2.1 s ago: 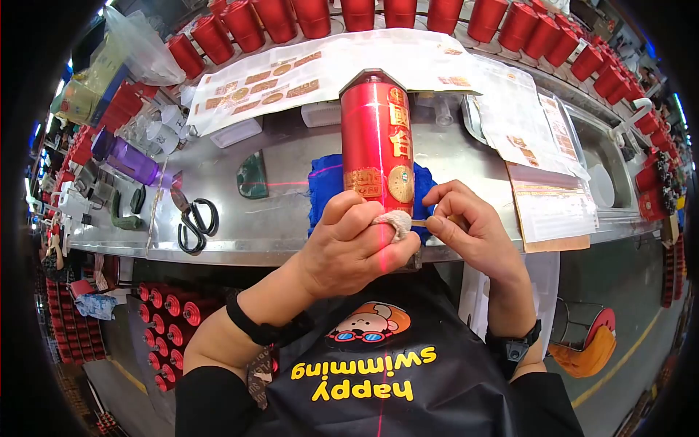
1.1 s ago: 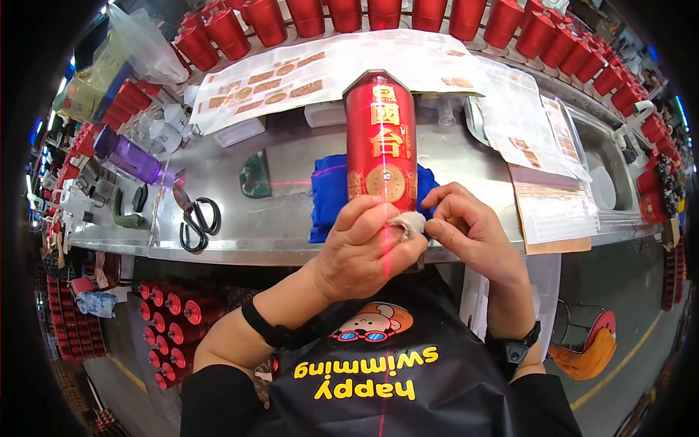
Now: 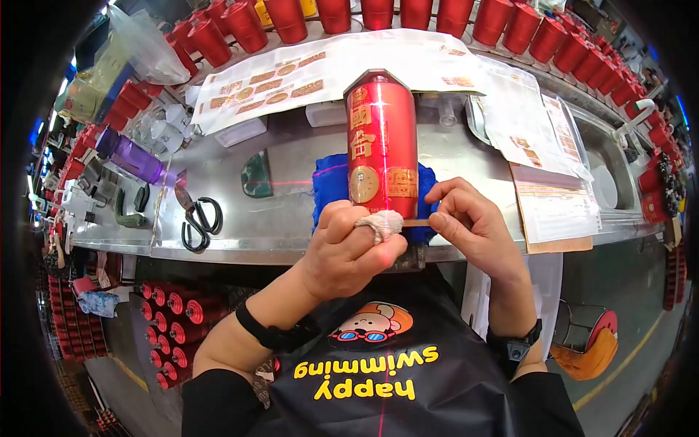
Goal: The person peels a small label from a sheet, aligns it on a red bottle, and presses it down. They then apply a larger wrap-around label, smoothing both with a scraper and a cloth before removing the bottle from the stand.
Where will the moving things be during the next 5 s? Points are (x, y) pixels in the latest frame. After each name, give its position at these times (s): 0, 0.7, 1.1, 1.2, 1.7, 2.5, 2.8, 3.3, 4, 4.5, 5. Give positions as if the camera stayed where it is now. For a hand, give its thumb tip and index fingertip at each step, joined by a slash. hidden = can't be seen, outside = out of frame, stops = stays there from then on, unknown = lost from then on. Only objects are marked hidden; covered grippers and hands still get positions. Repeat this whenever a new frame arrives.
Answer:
thin gold label strip: (412, 223) (414, 222) (414, 222) (408, 223) (409, 223) (404, 223) (409, 222) (398, 223) (384, 223) (387, 224) (390, 224)
left hand: (384, 248)/(400, 244) (384, 236)/(400, 238) (390, 246)/(402, 240) (388, 245)/(400, 237) (389, 250)/(402, 244) (381, 248)/(394, 242) (386, 248)/(400, 241) (393, 241)/(410, 230) (373, 226)/(344, 177) (357, 240)/(355, 232) (388, 224)/(386, 190)
right hand: (430, 220)/(442, 224) (427, 221)/(441, 229) (425, 221)/(438, 226) (424, 221)/(437, 226) (421, 219)/(433, 223) (418, 222)/(429, 223) (417, 220)/(429, 223) (417, 220)/(428, 222) (415, 222)/(427, 222) (418, 217)/(426, 220) (421, 217)/(427, 220)

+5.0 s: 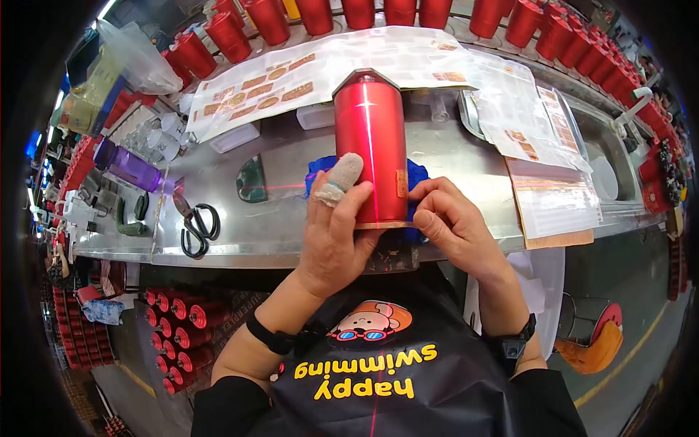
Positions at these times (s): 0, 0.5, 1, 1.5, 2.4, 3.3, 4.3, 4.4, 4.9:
left hand: (380, 224)/(374, 191) (372, 229)/(344, 181) (368, 215)/(343, 171) (369, 215)/(345, 173) unknown

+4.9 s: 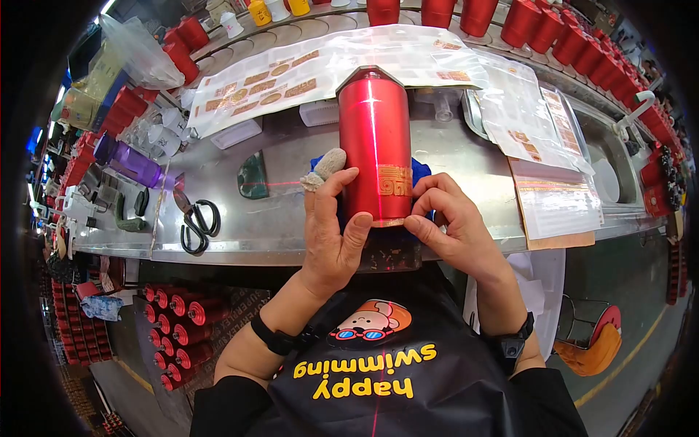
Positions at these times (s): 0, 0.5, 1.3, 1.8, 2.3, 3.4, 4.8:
thin gold label strip: (384, 223) (384, 222) (381, 223) (379, 224) (377, 223) hidden (362, 223)
yellow scraper card: hidden hidden hidden hidden (452, 210) (426, 240) (428, 240)
left hand: (369, 214)/(350, 171) (368, 212)/(349, 172) (354, 207)/(340, 170) (386, 232)/(350, 171) (381, 234)/(341, 169) unknown
right hand: (407, 223)/(419, 221) (407, 222)/(418, 220) (407, 225)/(421, 220) (410, 223)/(422, 220) (448, 192)/(445, 171) (426, 226)/(418, 210) (426, 227)/(418, 212)

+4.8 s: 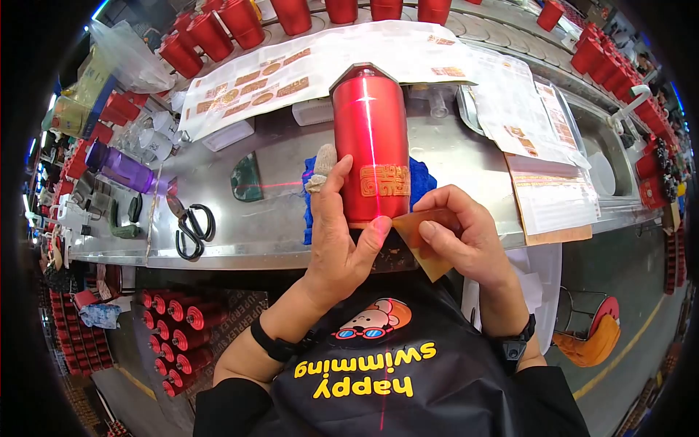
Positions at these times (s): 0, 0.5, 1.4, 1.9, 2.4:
thin gold label strip: (360, 225) (360, 226) (360, 225) (358, 225) (376, 224)
left hand: (384, 220)/(345, 162) (387, 221)/(345, 160) (382, 220)/(346, 161) (380, 218)/(345, 161) (363, 233)/(356, 203)

